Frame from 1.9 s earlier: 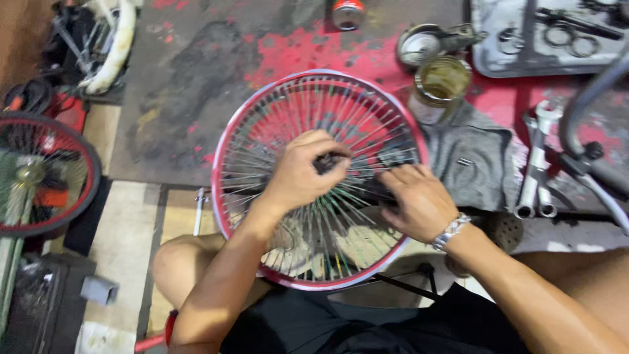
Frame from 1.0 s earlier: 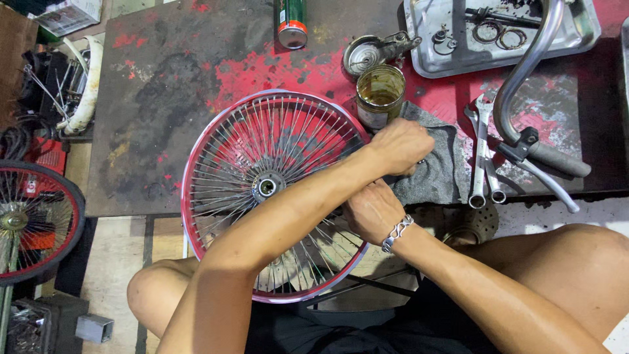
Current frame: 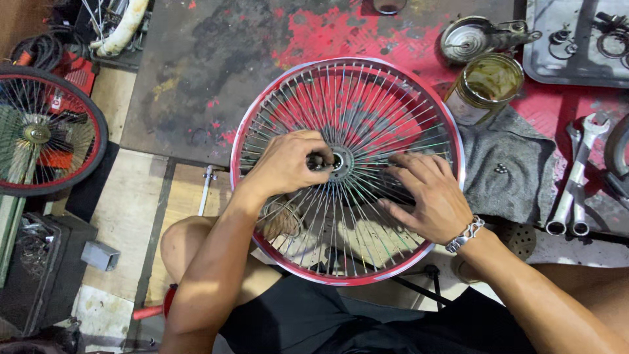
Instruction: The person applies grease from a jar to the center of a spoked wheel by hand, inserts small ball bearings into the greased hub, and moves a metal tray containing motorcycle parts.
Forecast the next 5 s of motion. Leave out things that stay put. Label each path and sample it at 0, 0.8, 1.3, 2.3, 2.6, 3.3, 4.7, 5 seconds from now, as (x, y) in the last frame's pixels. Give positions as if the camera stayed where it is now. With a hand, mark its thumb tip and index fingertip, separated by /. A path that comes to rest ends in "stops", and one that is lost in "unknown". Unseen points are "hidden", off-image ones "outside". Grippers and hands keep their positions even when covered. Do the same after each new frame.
left hand: (327, 172)/(325, 161) (329, 167)/(330, 160) (473, 159)/(478, 142) (363, 143)/(360, 131) (325, 168)/(324, 158) (323, 170)/(325, 162) (488, 166)/(493, 147) (346, 150)/(343, 138)

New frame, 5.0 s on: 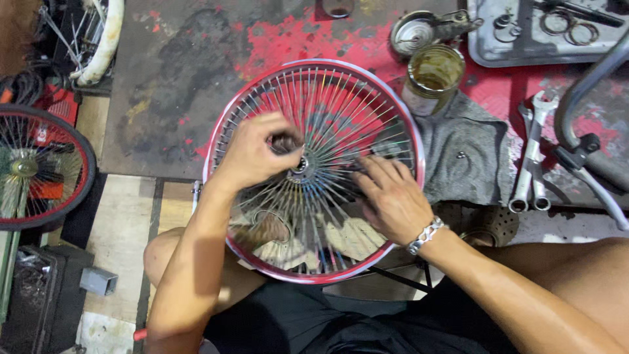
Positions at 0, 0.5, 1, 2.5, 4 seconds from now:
left hand: (304, 153)/(300, 142) (288, 179)/(286, 168) (288, 177)/(290, 169) (442, 147)/(443, 131) (298, 168)/(297, 159)

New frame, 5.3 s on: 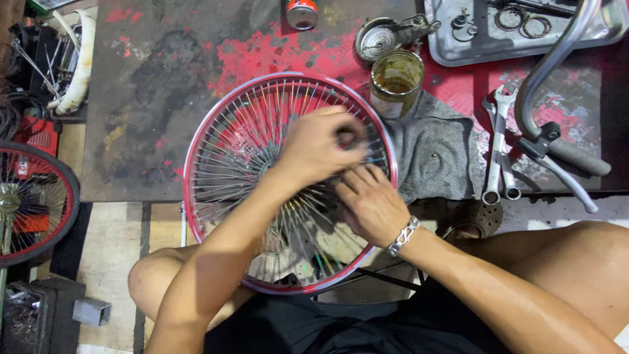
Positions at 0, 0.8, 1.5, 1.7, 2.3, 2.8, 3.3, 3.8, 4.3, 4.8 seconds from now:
small steel ball bearing: (437, 155) (437, 155) (437, 155) (437, 155) (437, 155) (437, 155) (385, 166) (329, 178) (268, 190) (274, 189)
left hand: (361, 149)/(355, 137) (267, 196)/(264, 185) (267, 195)/(267, 187) (267, 194)/(267, 187) (268, 184)/(270, 175) (418, 150)/(423, 140) (441, 154)/(437, 152) (389, 156)/(388, 137) (265, 198)/(261, 188) (271, 197)/(269, 188)
right hand: (342, 209)/(336, 184) (333, 210)/(332, 183) (336, 210)/(332, 183) (335, 210)/(332, 183) (338, 213)/(332, 183) (338, 210)/(330, 183) (334, 220)/(330, 194) (338, 214)/(335, 189) (342, 207)/(336, 185) (342, 208)/(336, 185)

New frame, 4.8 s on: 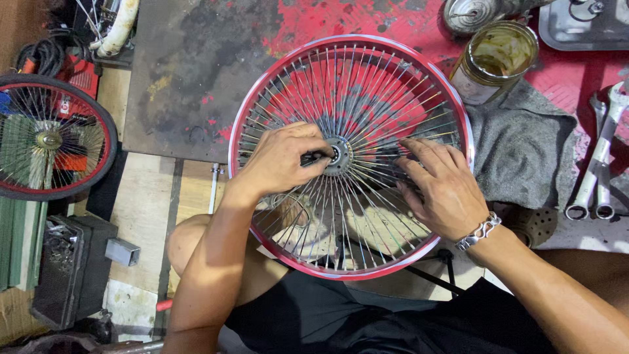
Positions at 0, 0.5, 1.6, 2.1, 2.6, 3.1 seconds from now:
metal tray with parts: (590, 20) (590, 20) (590, 20) outside outside (566, 7)
round metal brake plate with arm: (473, 12) (473, 12) (473, 12) (472, 20) (449, 18) hidden
left hand: (326, 164)/(325, 154) (324, 164)/(324, 157) (351, 160)/(359, 130) (447, 57)/outside (444, 50)/outside (394, 40)/outside
right hand: (403, 186)/(400, 160) (403, 186)/(401, 160) (517, 87)/(520, 74) (576, 45)/(564, 46) (584, 43)/(590, 31) (542, 100)/(545, 87)

